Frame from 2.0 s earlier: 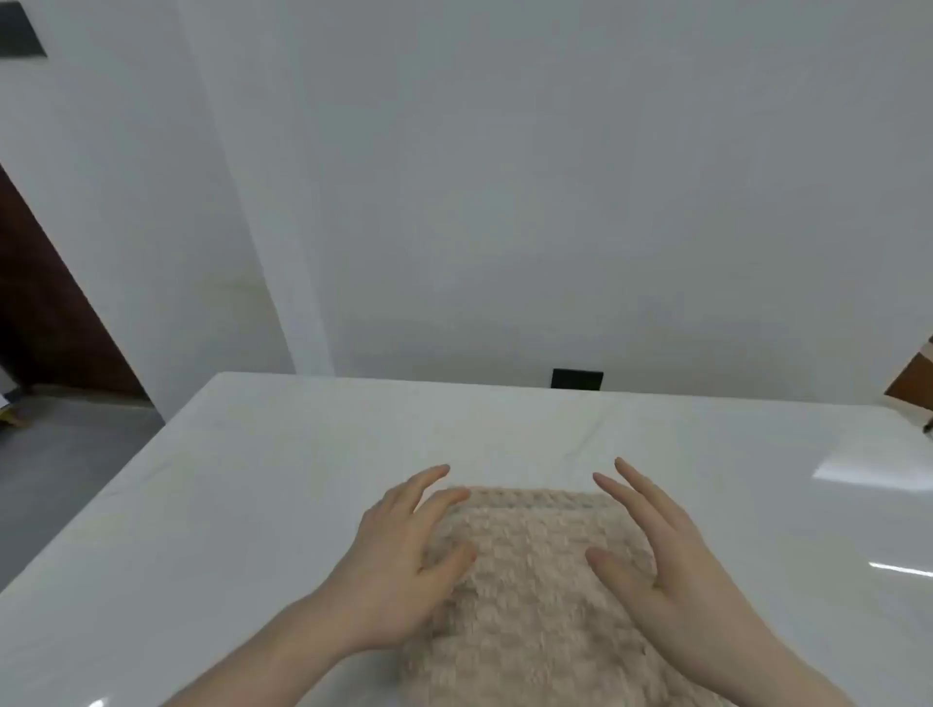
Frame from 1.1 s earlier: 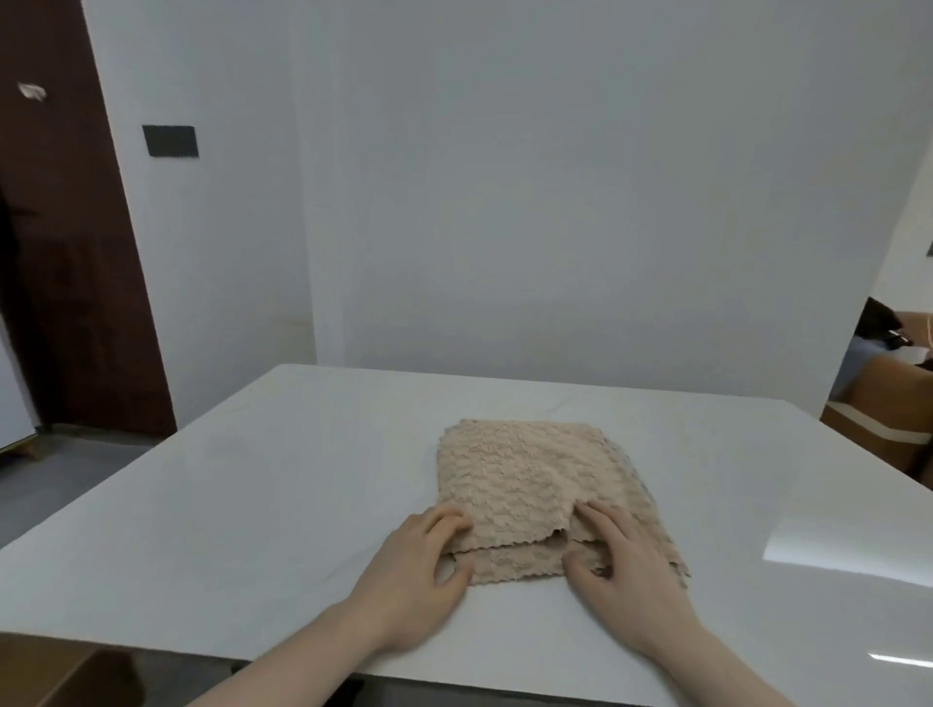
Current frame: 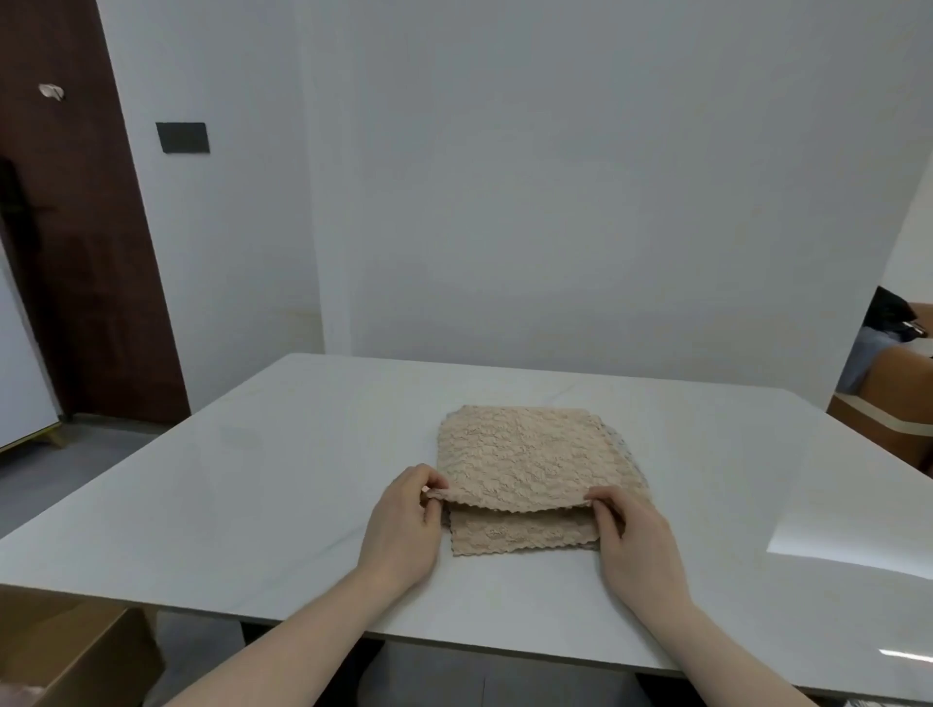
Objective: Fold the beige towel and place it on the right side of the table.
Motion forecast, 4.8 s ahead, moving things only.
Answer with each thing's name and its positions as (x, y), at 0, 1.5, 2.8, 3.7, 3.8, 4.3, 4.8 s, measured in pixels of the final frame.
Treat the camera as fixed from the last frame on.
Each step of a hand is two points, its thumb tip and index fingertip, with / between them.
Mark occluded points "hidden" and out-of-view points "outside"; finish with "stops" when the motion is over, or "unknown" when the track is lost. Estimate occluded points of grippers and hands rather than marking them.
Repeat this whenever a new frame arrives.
beige textured towel: (528, 459) (525, 490) (520, 510) (530, 513) (521, 515) (466, 521) (475, 514)
left hand: (428, 501)/(447, 493) (437, 367)/(444, 375) (413, 532)/(429, 524) (506, 488)/(516, 457) (477, 473)/(485, 454) (384, 461)/(402, 445) (438, 474)/(432, 440)
right hand: (600, 505)/(585, 503) (600, 379)/(600, 382) (599, 557)/(601, 559) (582, 448)/(601, 456) (557, 434)/(576, 436) (444, 440)/(448, 435) (500, 450)/(510, 433)

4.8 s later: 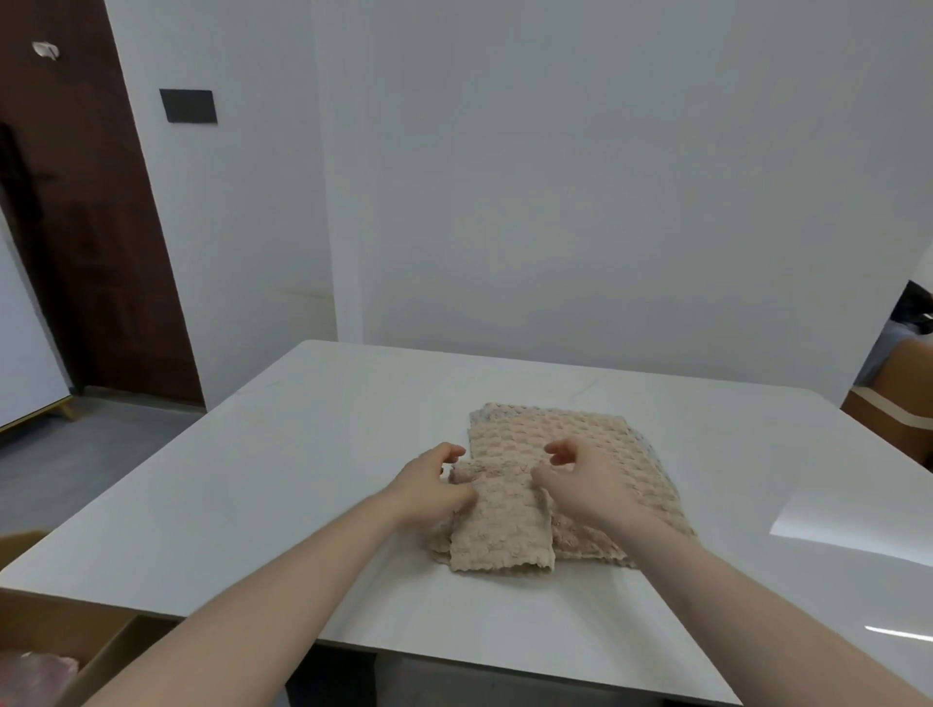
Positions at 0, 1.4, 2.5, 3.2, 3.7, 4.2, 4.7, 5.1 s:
beige textured towel: (501, 518) (504, 506) (515, 556) (514, 554) (502, 536) (516, 410) (686, 393) outside
left hand: (473, 488)/(464, 450) (464, 442)/(467, 459) (466, 579)/(478, 572) (473, 549)/(456, 513) (459, 524)/(451, 507) (477, 390)/(468, 380) (629, 373)/(621, 351) (929, 396)/(887, 376)
right hand: (537, 466)/(545, 446) (538, 454)/(555, 474) (555, 589)/(556, 579) (550, 570)/(559, 535) (529, 535)/(537, 516) (554, 408)/(569, 409) (738, 392)/(731, 399) outside

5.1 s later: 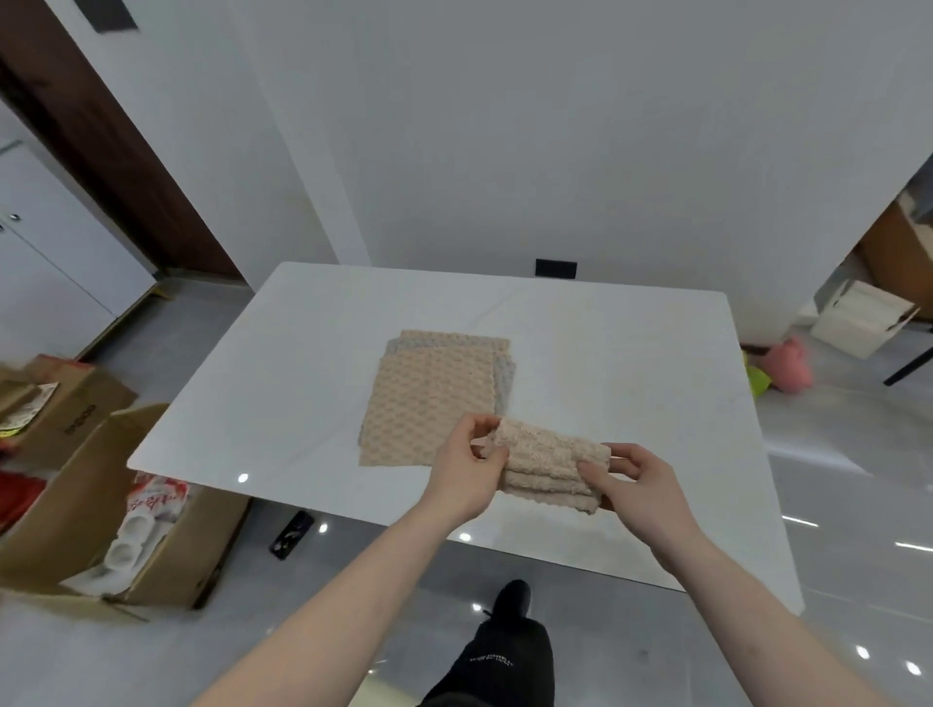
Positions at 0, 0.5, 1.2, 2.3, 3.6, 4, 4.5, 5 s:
beige textured towel: (548, 465) (672, 428) (735, 394) (727, 328) (695, 297) (699, 292) (692, 301) (694, 305)
left hand: (504, 441)/(500, 421) (631, 412)/(630, 388) (707, 397)/(691, 376) (709, 332)/(688, 318) (684, 307)/(675, 291) (689, 284)/(662, 282) (695, 312)/(663, 301) (690, 307)/(694, 316)
right hand: (580, 469)/(590, 455) (704, 427)/(708, 418) (757, 382)/(750, 375) (746, 317)/(741, 314) (720, 302)/(701, 293) (714, 279)/(706, 278) (714, 295)/(694, 283) (706, 305)/(684, 297)

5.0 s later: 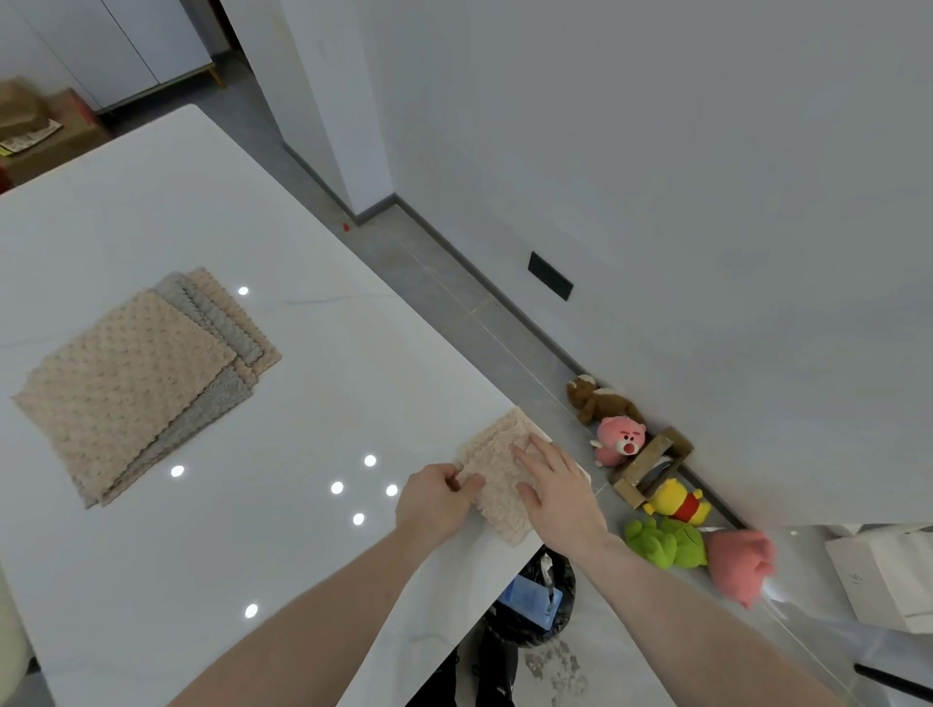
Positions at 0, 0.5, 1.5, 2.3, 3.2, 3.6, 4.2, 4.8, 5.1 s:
beige textured towel: (124, 386) (124, 386) (124, 386) (124, 386) (124, 386) (124, 386) (116, 388) (86, 375) (55, 384)
left hand: (478, 476)/(452, 498) (463, 473)/(466, 436) (283, 621)/(293, 574) outside outside outside/(6, 388) (26, 416)/(22, 411) outside/(2, 396) outside
right hand: (524, 482)/(516, 447) (519, 484)/(520, 439) (446, 586)/(441, 526) outside/(75, 668) outside (2, 488)/(34, 453) (56, 463)/(70, 446) outside/(4, 424) outside

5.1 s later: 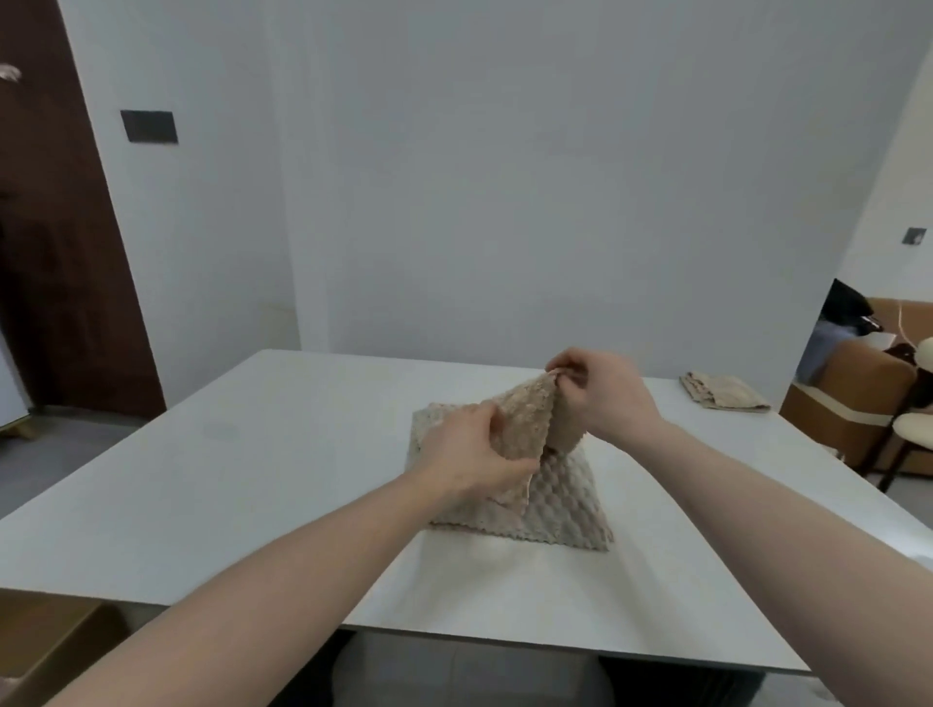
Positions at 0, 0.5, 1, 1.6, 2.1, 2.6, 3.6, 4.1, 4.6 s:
beige textured towel: (525, 426) (531, 408) (514, 345) (515, 566) (514, 557) (516, 549) (504, 542) (506, 533) (458, 540)
left hand: (537, 461)/(505, 431) (466, 336)/(471, 339) (438, 253)/(424, 266) (426, 606)/(417, 613) (434, 518)/(421, 531) (450, 498)/(442, 510) (422, 505)/(424, 493) (414, 492)/(420, 492) (404, 494)/(418, 483)
right hand: (568, 377)/(548, 373) (584, 307)/(567, 303) (644, 255)/(632, 264) (620, 568)/(621, 585) (600, 532)/(598, 543) (596, 517)/(596, 528) (563, 500)/(582, 503) (561, 465)/(575, 484) (464, 465)/(470, 466)

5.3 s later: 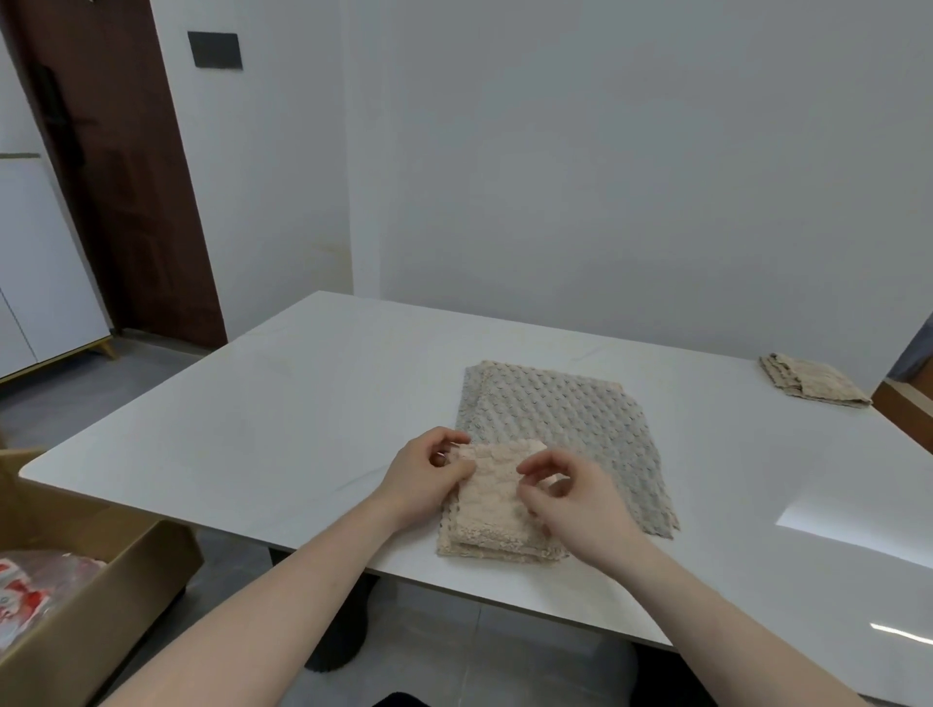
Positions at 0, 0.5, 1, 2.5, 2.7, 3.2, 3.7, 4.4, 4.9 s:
beige textured towel: (496, 500) (501, 502) (505, 507) (507, 498) (510, 501) (511, 497) (512, 493) (664, 432) (925, 419)
left hand: (472, 463)/(473, 443) (463, 467)/(475, 441) (470, 465)/(476, 441) (466, 462)/(474, 462) (467, 462)/(474, 463) (477, 457)/(471, 454) (479, 464)/(483, 461) (593, 378)/(599, 387) (850, 370)/(832, 369)
right hand: (527, 488)/(521, 476) (544, 463)/(553, 439) (531, 474)/(528, 465) (552, 481)/(549, 466) (557, 481)/(552, 466) (556, 472)/(556, 457) (544, 471)/(545, 456) (715, 403)/(704, 404) outside

